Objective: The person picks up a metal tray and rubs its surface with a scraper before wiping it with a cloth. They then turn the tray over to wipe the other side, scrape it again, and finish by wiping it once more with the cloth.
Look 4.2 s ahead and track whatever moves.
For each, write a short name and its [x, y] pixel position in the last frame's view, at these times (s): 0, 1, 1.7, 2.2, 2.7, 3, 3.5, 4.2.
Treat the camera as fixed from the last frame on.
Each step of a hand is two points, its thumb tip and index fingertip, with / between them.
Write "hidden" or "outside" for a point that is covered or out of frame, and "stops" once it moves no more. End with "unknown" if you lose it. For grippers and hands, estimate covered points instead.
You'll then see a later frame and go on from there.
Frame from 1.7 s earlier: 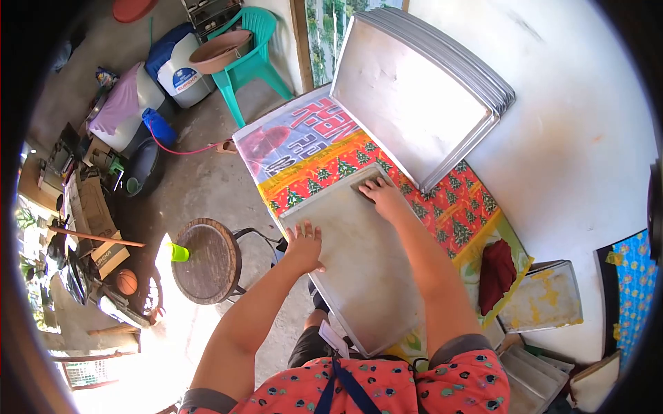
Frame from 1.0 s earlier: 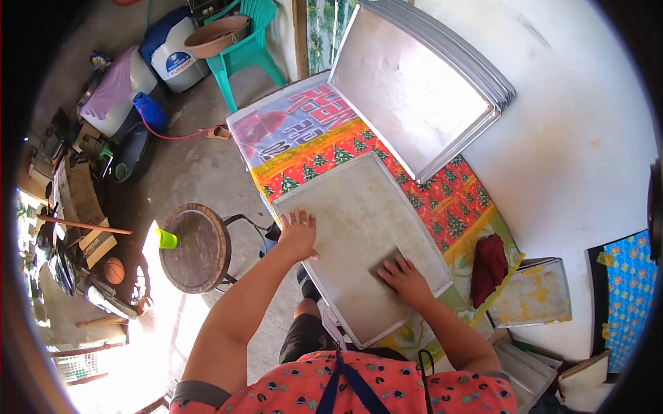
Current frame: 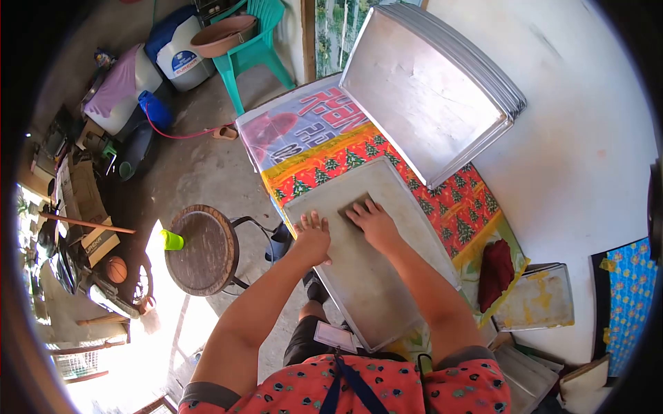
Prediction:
flat metal scraper: [357, 211] [326, 234] [310, 213] [349, 254] [384, 321] [388, 336] [393, 351] [353, 288]
left hand: [329, 265]/[323, 219] [329, 260]/[290, 216] [327, 261]/[285, 220] [327, 266]/[289, 221] [317, 262]/[295, 224] unknown
right hand: [363, 222]/[351, 211] [324, 255]/[315, 234] [306, 224]/[301, 213] [354, 271]/[342, 257] [384, 339]/[374, 325] [387, 352]/[378, 340] [394, 365]/[384, 354] [351, 305]/[342, 289]

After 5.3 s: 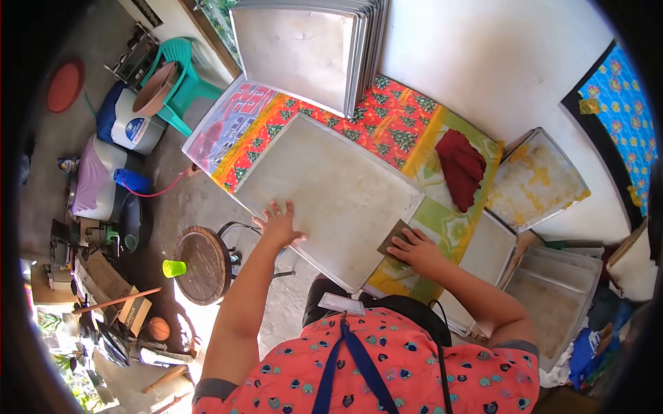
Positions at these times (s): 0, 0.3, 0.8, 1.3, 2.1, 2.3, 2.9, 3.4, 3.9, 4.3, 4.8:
flat metal scraper: [397, 240] [332, 197] [353, 217] [369, 236] [362, 192] [340, 218] [356, 190] [356, 194] [373, 214] [359, 217] [347, 166]
right hand: [402, 256]/[386, 246] [339, 216]/[326, 207] [356, 233]/[344, 221] [371, 252]/[358, 238] [348, 213]/[347, 197] [340, 225]/[337, 208] [347, 202]/[347, 186] [349, 202]/[351, 183] [369, 232]/[368, 212] [360, 226]/[357, 204] [332, 190]/[334, 172]

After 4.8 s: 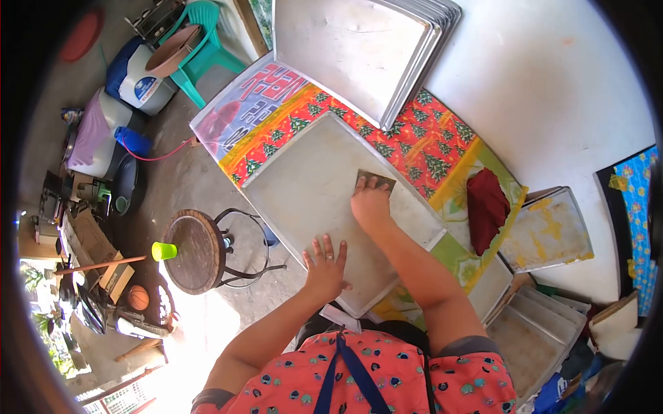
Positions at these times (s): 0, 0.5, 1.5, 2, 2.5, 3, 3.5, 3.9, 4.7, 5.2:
flat metal scraper: [374, 184] [411, 185] [414, 240] [407, 243] [418, 227] [398, 252] [387, 264] [416, 245] [364, 276] [366, 266]
left hand: [349, 288]/[341, 245] [350, 279]/[343, 242] [351, 303]/[342, 262] [350, 302]/[341, 261] unknown
right hand: [353, 207]/[358, 188] [415, 199]/[413, 181] [400, 254]/[406, 234] [401, 249]/[408, 229] [412, 235]/[418, 216] [391, 261]/[399, 240] [393, 276]/[393, 266] [420, 249]/[419, 238] [374, 272]/[381, 262] [369, 269]/[375, 263]

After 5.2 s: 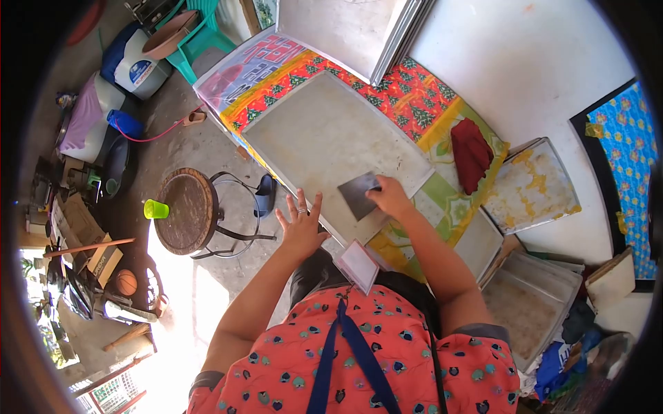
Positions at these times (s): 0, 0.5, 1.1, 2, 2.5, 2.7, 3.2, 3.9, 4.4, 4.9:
flat metal scraper: [362, 195] [381, 180] [379, 162] [348, 135] [331, 127] [361, 136] [384, 148] [441, 211] [435, 217] [435, 217]
right hand: [365, 196]/[369, 193] [384, 182]/[387, 179] [375, 176]/[375, 160] [347, 137]/[352, 123] [330, 134]/[333, 124] [367, 134]/[368, 132] [393, 153]/[397, 154] [435, 227]/[440, 214] [359, 142]/[337, 137] [455, 144]/[480, 120]

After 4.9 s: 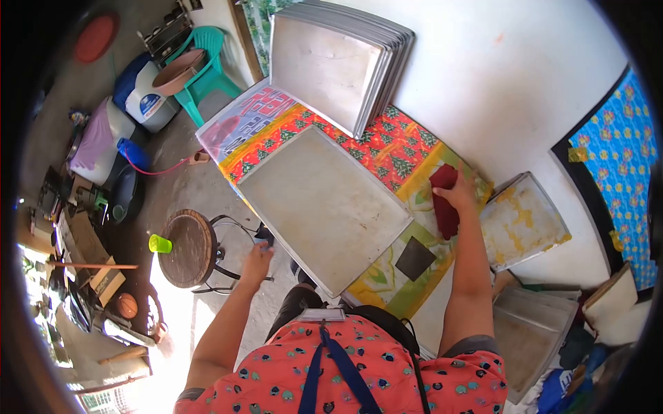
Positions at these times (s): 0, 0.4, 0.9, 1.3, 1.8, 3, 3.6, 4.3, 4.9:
dark red cloth: [445, 200] [438, 185] [391, 216] [298, 312] [327, 289] [370, 224] [305, 145] [219, 277] [138, 324]
left hand: [273, 251]/[264, 241] [298, 270]/[281, 240] [298, 262]/[289, 226] [296, 262]/[289, 226] [250, 316]/[243, 289] [374, 248]/[392, 220] [315, 145]/[311, 128] [202, 259]/[205, 263] [81, 302]/[82, 289]
right hand: [431, 192]/[456, 165] [438, 172]/[449, 161] [376, 219]/[393, 200] [294, 308]/[303, 291] [312, 288]/[323, 273] [394, 208]/[408, 202] [362, 210]/[381, 197] [362, 213]/[381, 198] [316, 274]/[333, 240]

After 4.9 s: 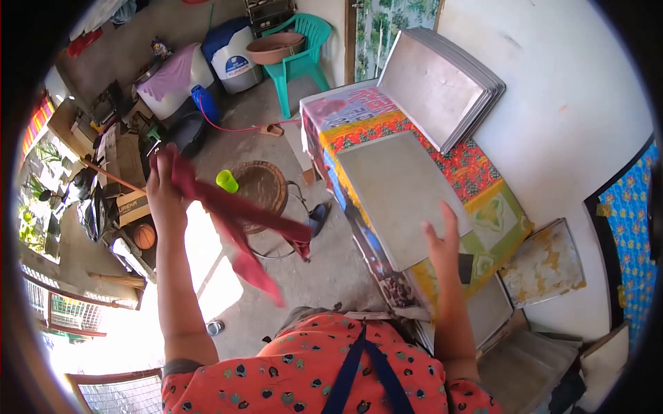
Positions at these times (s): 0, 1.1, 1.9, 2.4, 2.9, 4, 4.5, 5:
dark red cloth: [230, 215] [260, 251] [267, 252] [410, 192] [415, 161] [375, 159] [452, 198] [391, 156]
left hand: [174, 161]/[178, 153] [161, 199]/[166, 204] [265, 255]/[273, 236] [362, 263]/[384, 209] [333, 136]/[350, 128] [360, 147]/[374, 148] [374, 257]/[391, 232] [386, 257]/[396, 242]
right hand: [423, 225]/[441, 204] [337, 224]/[337, 218] [251, 229]/[267, 179] [450, 108]/[435, 96] [477, 141]/[474, 134] [407, 207]/[436, 178] [462, 187]/[475, 190] [377, 162]/[401, 144]

